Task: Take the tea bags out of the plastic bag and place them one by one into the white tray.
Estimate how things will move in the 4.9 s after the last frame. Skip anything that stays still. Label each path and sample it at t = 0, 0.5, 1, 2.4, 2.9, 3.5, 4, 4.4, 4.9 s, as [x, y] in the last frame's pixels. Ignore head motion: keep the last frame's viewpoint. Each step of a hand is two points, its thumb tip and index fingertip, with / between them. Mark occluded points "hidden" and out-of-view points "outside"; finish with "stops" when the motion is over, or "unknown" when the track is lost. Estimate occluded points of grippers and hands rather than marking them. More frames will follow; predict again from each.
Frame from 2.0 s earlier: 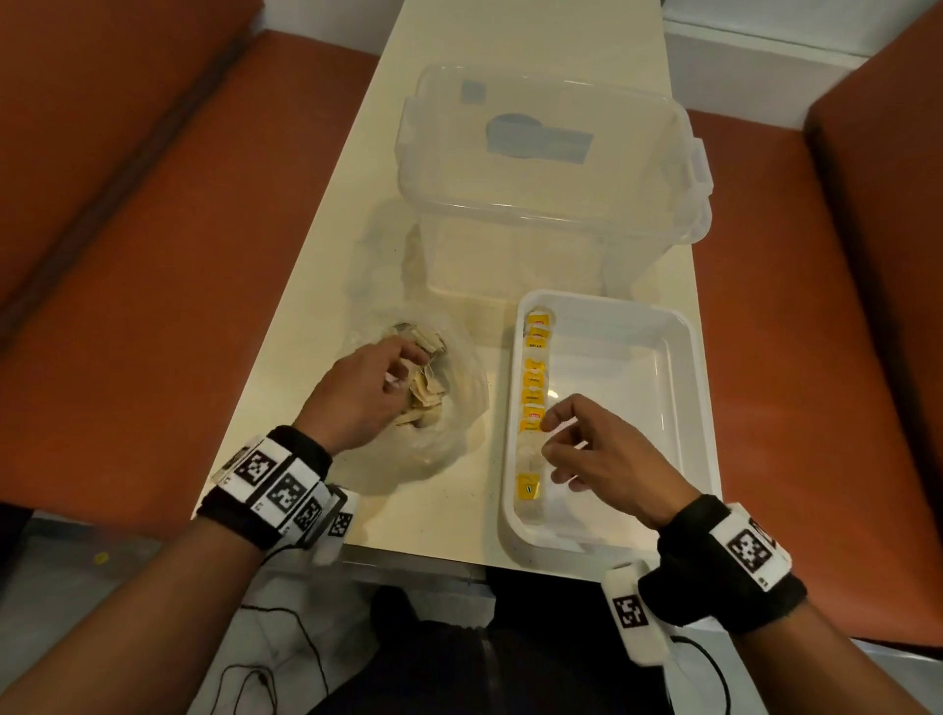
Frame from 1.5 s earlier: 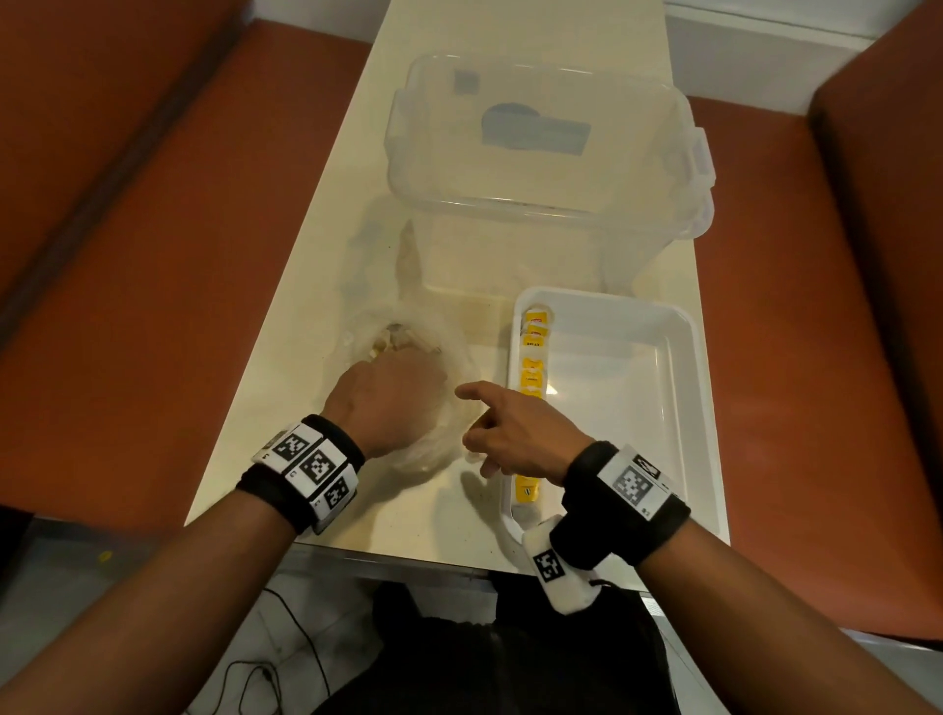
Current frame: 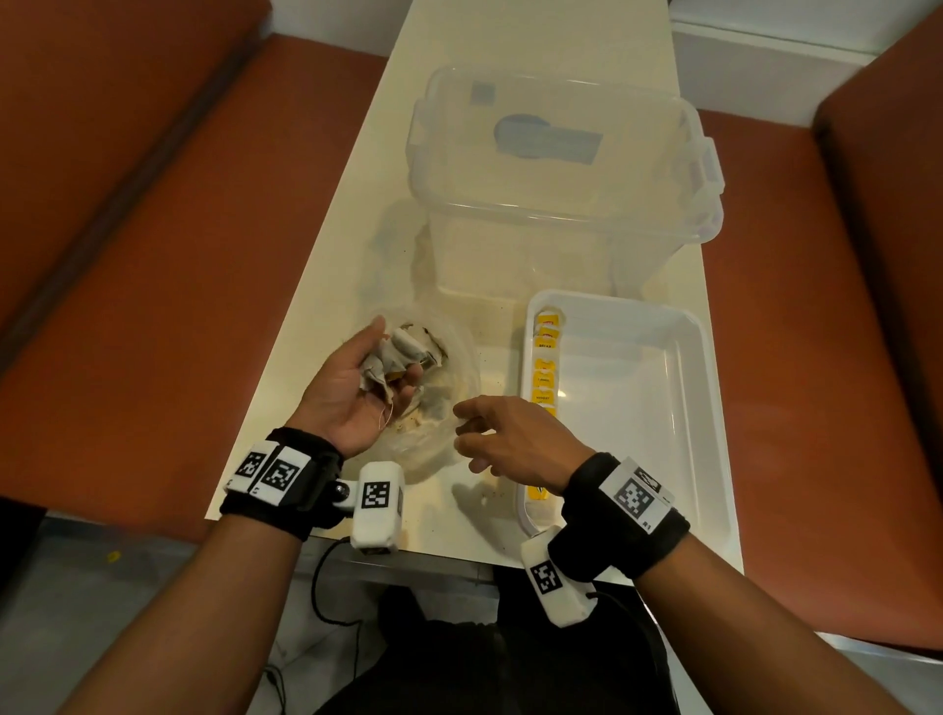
handful of tea bags: [386, 366] [408, 369] [404, 377] [437, 384] [434, 378] [422, 371] [415, 376] [422, 371] [431, 364]
tea bag with yellow tag: hidden hidden [466, 357] [477, 362] [497, 363] [584, 340] [578, 328] stops
left hand: [389, 321]/[414, 344] [443, 358]/[454, 349] [424, 331]/[438, 361] [468, 355]/[455, 361] [461, 355]/[459, 358] [432, 351]/[440, 344] [433, 362]/[433, 352] [440, 368]/[439, 346] [454, 353]/[458, 341]
right hand: [457, 438]/[452, 412] [462, 351]/[458, 361] [458, 368]/[460, 353] [488, 361]/[465, 366] [508, 354]/[500, 374] [590, 336]/[588, 342] [583, 333]/[580, 335] [579, 325]/[579, 333] [589, 328]/[589, 334]

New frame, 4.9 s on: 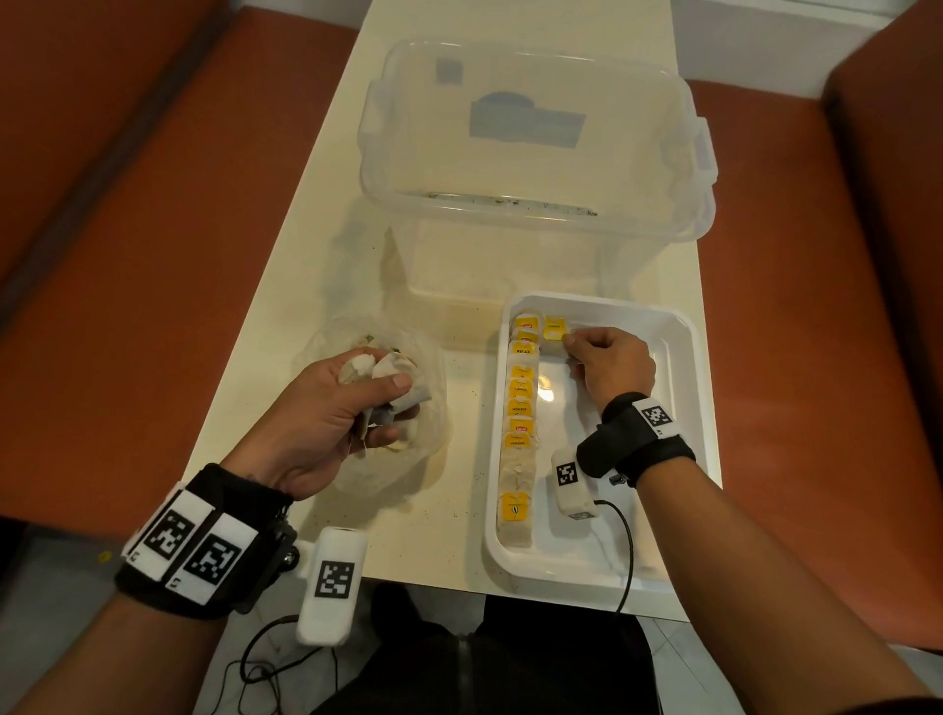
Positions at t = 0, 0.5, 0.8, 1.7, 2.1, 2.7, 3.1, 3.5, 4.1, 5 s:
handful of tea bags: [383, 386] [406, 380] [395, 371] [400, 363] [446, 336] [451, 353] [426, 373] [423, 375] [421, 373] [446, 373]
tea bag with yellow tag: hidden hidden [437, 362] [501, 354] [512, 381] [570, 355] [556, 354] [556, 340] [552, 346] hidden
left hand: [406, 374]/[416, 357] [428, 375]/[428, 369] [414, 337]/[435, 341] [443, 348]/[447, 343] [493, 346]/[492, 340] [492, 358]/[490, 352] [466, 375]/[464, 372] [462, 376]/[460, 374] [452, 372]/[456, 363] [454, 383]/[489, 332]
right hand: [570, 331]/[572, 338] [515, 326]/[510, 340] [444, 363]/[454, 361] [512, 349]/[505, 345] [526, 365]/[511, 369] [576, 353]/[570, 355] [552, 354]/[569, 344] [548, 342]/[566, 340] [548, 354]/[573, 337] [484, 385]/[500, 358]

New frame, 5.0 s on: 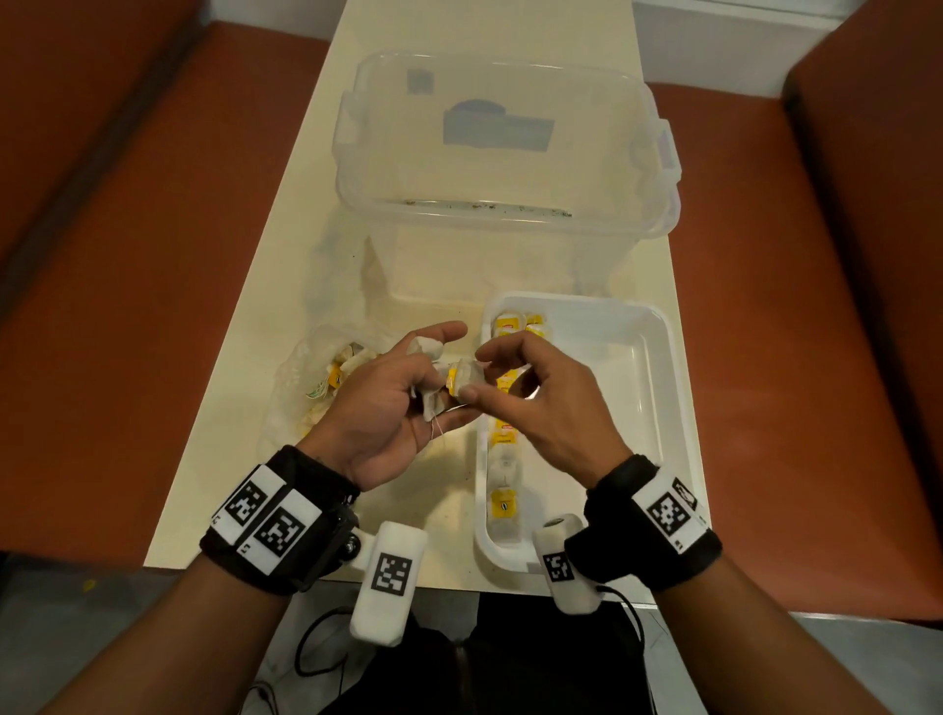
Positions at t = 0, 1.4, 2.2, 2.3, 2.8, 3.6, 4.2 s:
handful of tea bags: [430, 374] [466, 387] [464, 412] [464, 411] [462, 410] [467, 408] hidden
tea bag with yellow tag: [463, 380] [551, 389] [541, 360] [541, 360] [539, 357] [538, 352] [537, 348]
tea bag with no tag showing: hidden hidden hidden hidden hidden [486, 394] [512, 387]
left hand: [439, 384]/[470, 333] [504, 391]/[501, 383] [467, 412]/[506, 391] [466, 413]/[506, 392] [464, 412]/[499, 381] [506, 406]/[498, 377] [508, 378]/[496, 383]
right hand: [467, 384]/[482, 358] [555, 384]/[555, 380] [543, 359]/[550, 358] [545, 358]/[552, 357] [540, 354]/[552, 351] [497, 371]/[494, 369] [515, 386]/[493, 389]

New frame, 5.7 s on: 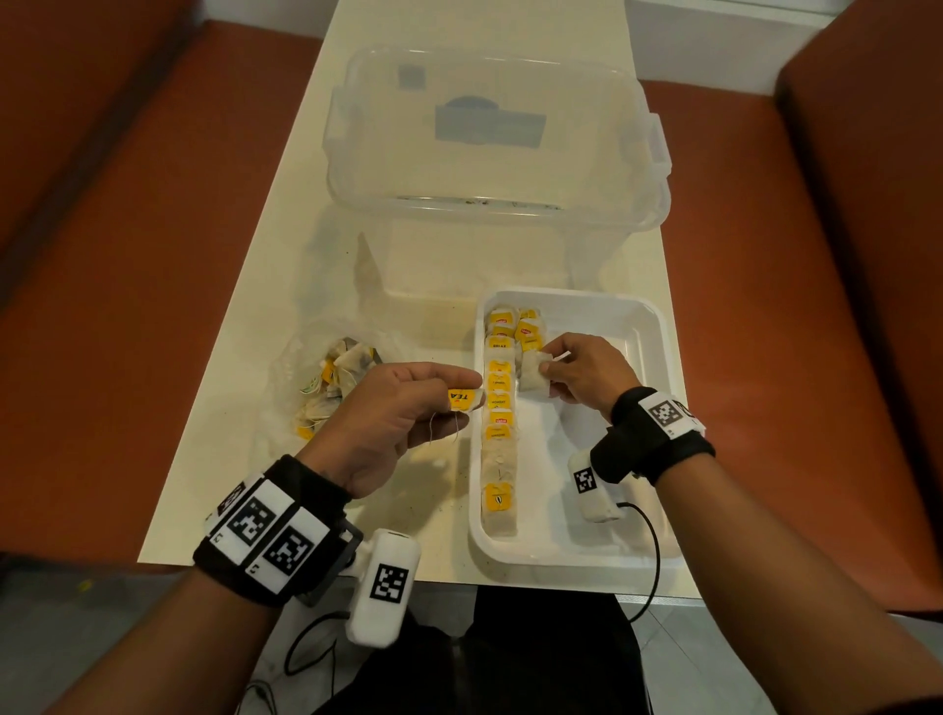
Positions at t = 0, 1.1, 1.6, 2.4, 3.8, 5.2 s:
tea bag with yellow tag: [461, 400] [451, 393] [448, 391] [511, 385] [530, 381] [529, 377]
left hand: [444, 404]/[475, 386] [448, 383]/[462, 385] [448, 380]/[449, 380] [491, 370]/[498, 329] [447, 404]/[449, 406] [447, 396]/[449, 399]
right hand: [542, 364]/[541, 362] [537, 361]/[550, 357] [530, 347]/[538, 357] [514, 389]/[523, 364] [541, 381]/[544, 383] [528, 375]/[556, 363]

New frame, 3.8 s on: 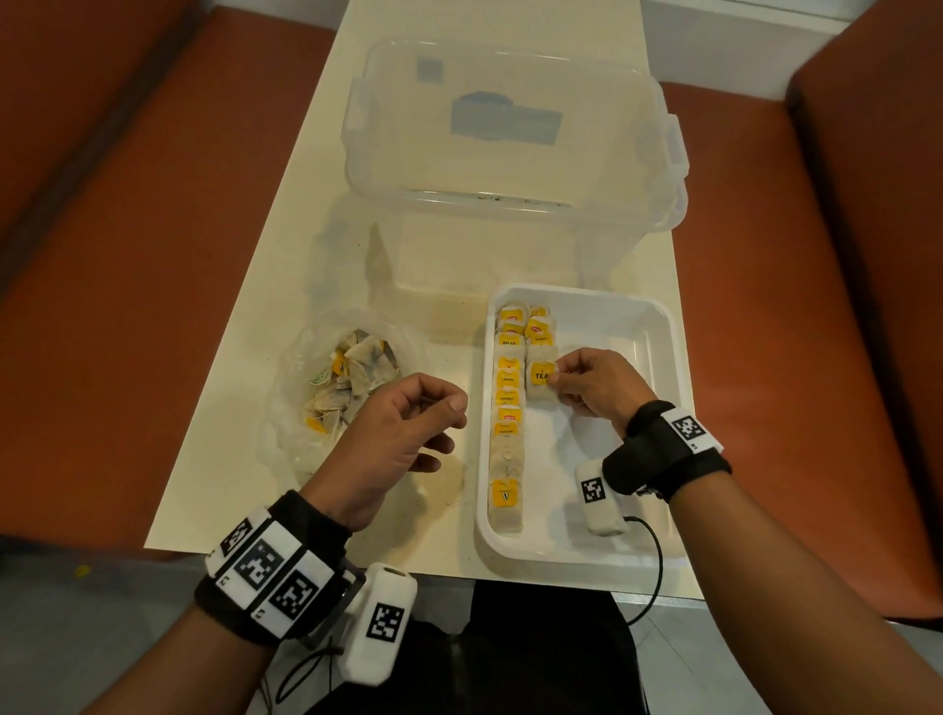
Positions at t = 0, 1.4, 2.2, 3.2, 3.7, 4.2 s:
handful of tea bags: hidden hidden hidden [335, 353] [317, 369] [358, 392]
left hand: [460, 398]/[461, 401] [461, 390]/[462, 393] [356, 357]/[364, 347] [342, 359]/[338, 349] [329, 352]/[352, 334] [374, 374]/[385, 358]
right hand: [550, 379]/[553, 381] [537, 372]/[565, 362] [536, 350]/[558, 341] [396, 402]/[420, 378] [392, 402]/[413, 377] [399, 395]/[402, 346]

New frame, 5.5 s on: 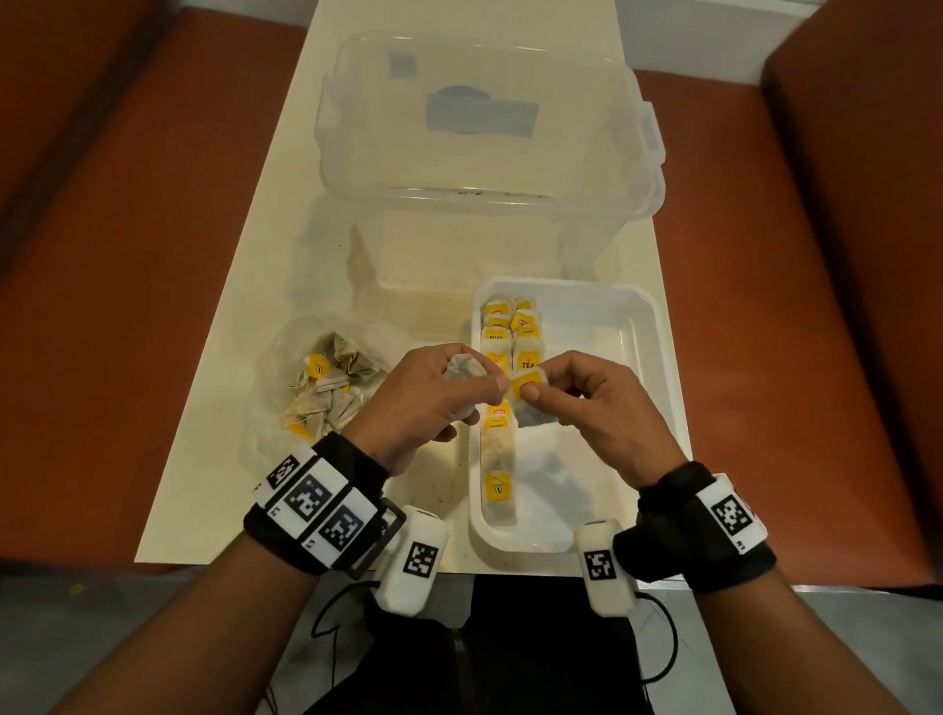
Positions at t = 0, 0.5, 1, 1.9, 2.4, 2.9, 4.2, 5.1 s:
handful of tea bags: [464, 374] [424, 384] [418, 386] [433, 384] [429, 364] [461, 376] [460, 392] [469, 397]
tea bag with yellow tag: [529, 394] [541, 400] [530, 383] [530, 383] [530, 373] stops
tea bag with no tag showing: hidden hidden hidden hidden [454, 390] [511, 364] [531, 401] [529, 401]
left hand: [505, 383]/[500, 379] [452, 376]/[454, 366] [446, 380]/[450, 367] [435, 401]/[454, 363] [444, 362]/[450, 356] [475, 376]/[489, 358] [477, 402]/[482, 395] [471, 392]/[470, 384]
right hand: [529, 388]/[532, 390] [544, 396]/[548, 395] [531, 381]/[545, 383] [525, 375]/[547, 377] [490, 397]/[500, 369] [521, 358]/[520, 368] [530, 392]/[541, 390] [538, 390]/[550, 390]

